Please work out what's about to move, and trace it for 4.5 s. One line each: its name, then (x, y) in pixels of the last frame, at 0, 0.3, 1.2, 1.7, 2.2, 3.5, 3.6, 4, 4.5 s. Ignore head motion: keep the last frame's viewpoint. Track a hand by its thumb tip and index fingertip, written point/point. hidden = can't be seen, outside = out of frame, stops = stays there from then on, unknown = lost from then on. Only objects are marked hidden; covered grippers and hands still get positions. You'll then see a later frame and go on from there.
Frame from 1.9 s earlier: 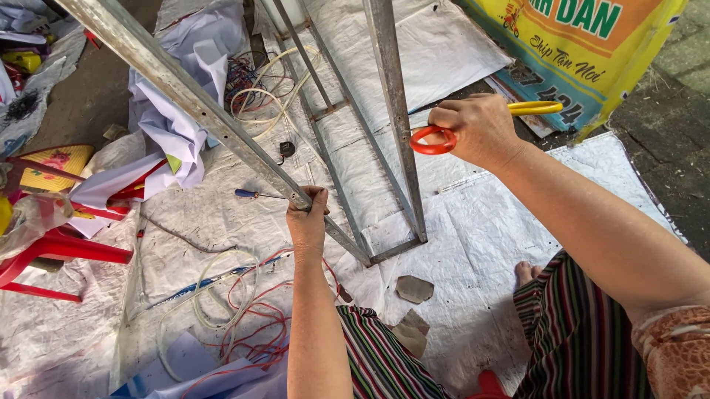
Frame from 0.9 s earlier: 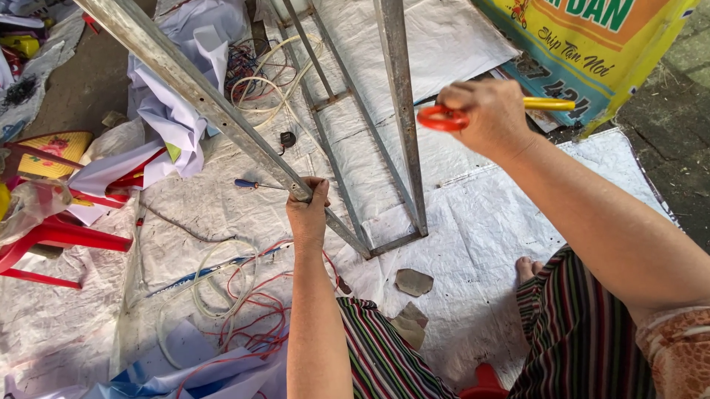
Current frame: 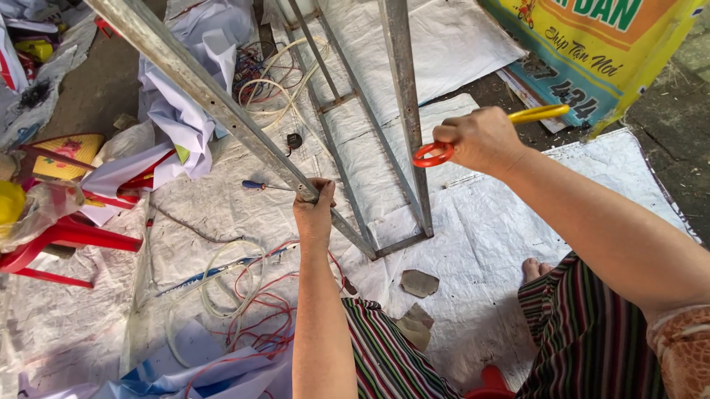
right hand: (432, 143)/(449, 140) (433, 134)/(451, 135) (434, 140)/(454, 139) (436, 126)/(453, 132) (436, 138)/(451, 141) (438, 144)/(453, 147) (437, 131)/(451, 134) stops

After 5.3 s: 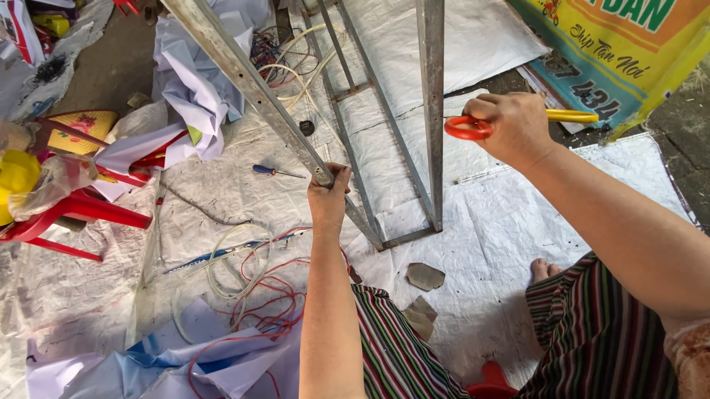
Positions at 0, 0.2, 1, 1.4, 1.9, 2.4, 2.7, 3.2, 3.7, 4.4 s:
scissors with red and yellow handles: (513, 122) (510, 120) (480, 144) (484, 157) (470, 148) (458, 178) (435, 187) (467, 174) (474, 147) (471, 146)
grey metal tube frame: (365, 86) (365, 85) (360, 87) (352, 88) (348, 90) (350, 89) (360, 85) (365, 83) (363, 84) (358, 87)
right hand: (457, 117)/(475, 120) (450, 126)/(472, 123) (446, 135)/(458, 148) (450, 137)/(466, 148) (444, 139)/(467, 141) (447, 130)/(432, 139) (436, 139)/(426, 141) (450, 144)/(441, 155) (457, 134)/(465, 141) (457, 134)/(470, 137)

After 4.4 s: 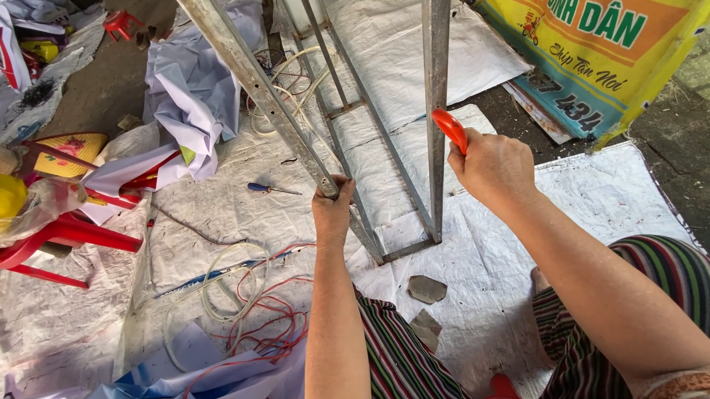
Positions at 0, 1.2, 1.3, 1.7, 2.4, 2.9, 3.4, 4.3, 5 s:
scissors with red and yellow handles: (470, 157) (451, 189) (447, 191) (466, 149) (470, 180) (450, 193) (472, 178) (462, 187) (470, 148)
right hand: (457, 146)/(469, 148) (445, 144)/(435, 148) (445, 145)/(436, 151) (451, 140)/(469, 157) (444, 141)/(438, 153) (445, 149)/(433, 158) (447, 150)/(446, 170) (448, 144)/(437, 151) (458, 148)/(476, 149)

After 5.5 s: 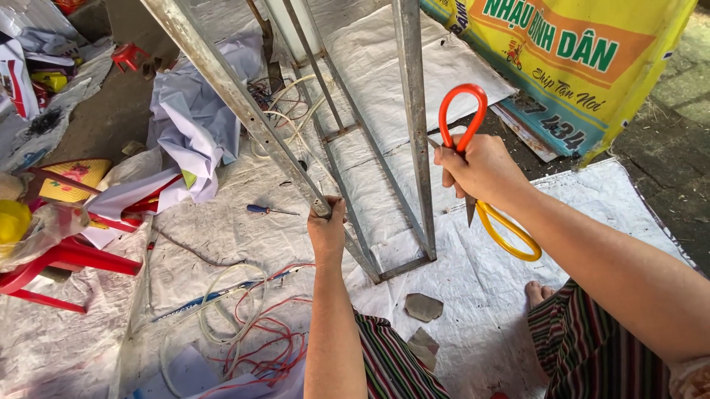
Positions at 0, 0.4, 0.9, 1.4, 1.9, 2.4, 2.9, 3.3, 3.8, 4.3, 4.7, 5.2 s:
scissors with red and yellow handles: (472, 175) (468, 170) (438, 146) (435, 195) (467, 142) (479, 152) (476, 169) (485, 180) (485, 171) (486, 175) (486, 178) (478, 171)
grey metal tube frame: (354, 127) (351, 130) (349, 132) (355, 128) (354, 127) (349, 127) (335, 134) (339, 132) (348, 132) stops
right hand: (436, 156)/(447, 180) (433, 151)/(443, 170) (441, 149)/(452, 158) (426, 150)/(414, 157) (436, 141)/(449, 139) (436, 145)/(442, 147) (439, 177)/(440, 171) (447, 184)/(447, 183) (443, 165)/(451, 169) (442, 176)/(454, 174) (448, 177)/(459, 182) (434, 174)/(445, 164)

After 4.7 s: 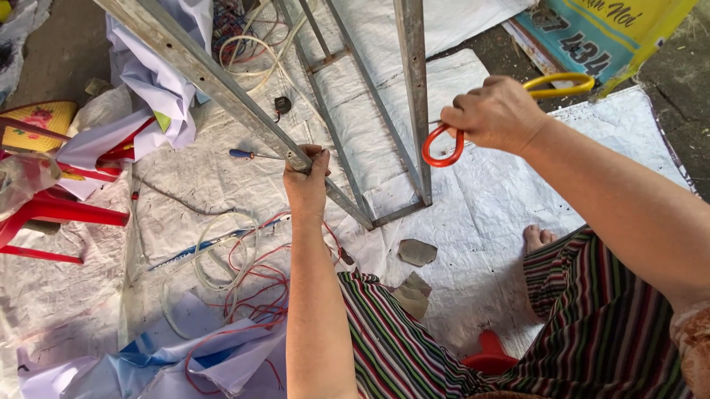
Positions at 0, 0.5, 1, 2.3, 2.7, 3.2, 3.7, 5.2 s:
scissors with red and yellow handles: (497, 114) (490, 107) (494, 107) (484, 128) (482, 126) (491, 111) (499, 110) (479, 149)
grey metal tube frame: (343, 53) (337, 58) (338, 57) (331, 62) (330, 62) (338, 59) (346, 58) (344, 137)
right hand: (452, 114)/(464, 120) (436, 111)/(449, 98) (434, 97)/(451, 96) (432, 131)/(448, 125) (430, 136)/(441, 129) (442, 112)/(458, 125) (449, 105)/(463, 114) (444, 158)/(455, 157)

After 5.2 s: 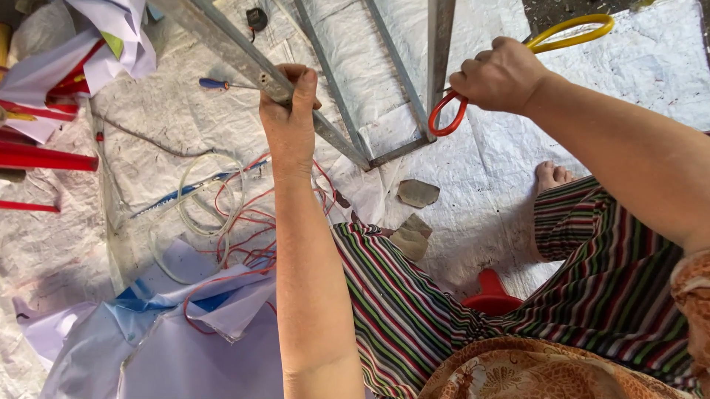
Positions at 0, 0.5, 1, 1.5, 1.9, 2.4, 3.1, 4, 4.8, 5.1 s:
scissors with red and yellow handles: (505, 71) (496, 84) (511, 65) (512, 58) (512, 70) (523, 55) (525, 49) (516, 59) (507, 85) (505, 92)
grey metal tube frame: (338, 53) (337, 60) (339, 47) (340, 37) (338, 38) (337, 46) (339, 47) (338, 56) (340, 61) (345, 66)
right hand: (459, 83)/(474, 82) (461, 106)/(468, 99) (456, 71)/(476, 71) (452, 63)/(469, 59) (454, 87)/(468, 74) (466, 58)/(482, 61) (462, 52)/(480, 50) (465, 81)/(481, 76) (456, 99)/(471, 96) (463, 103)/(470, 101)

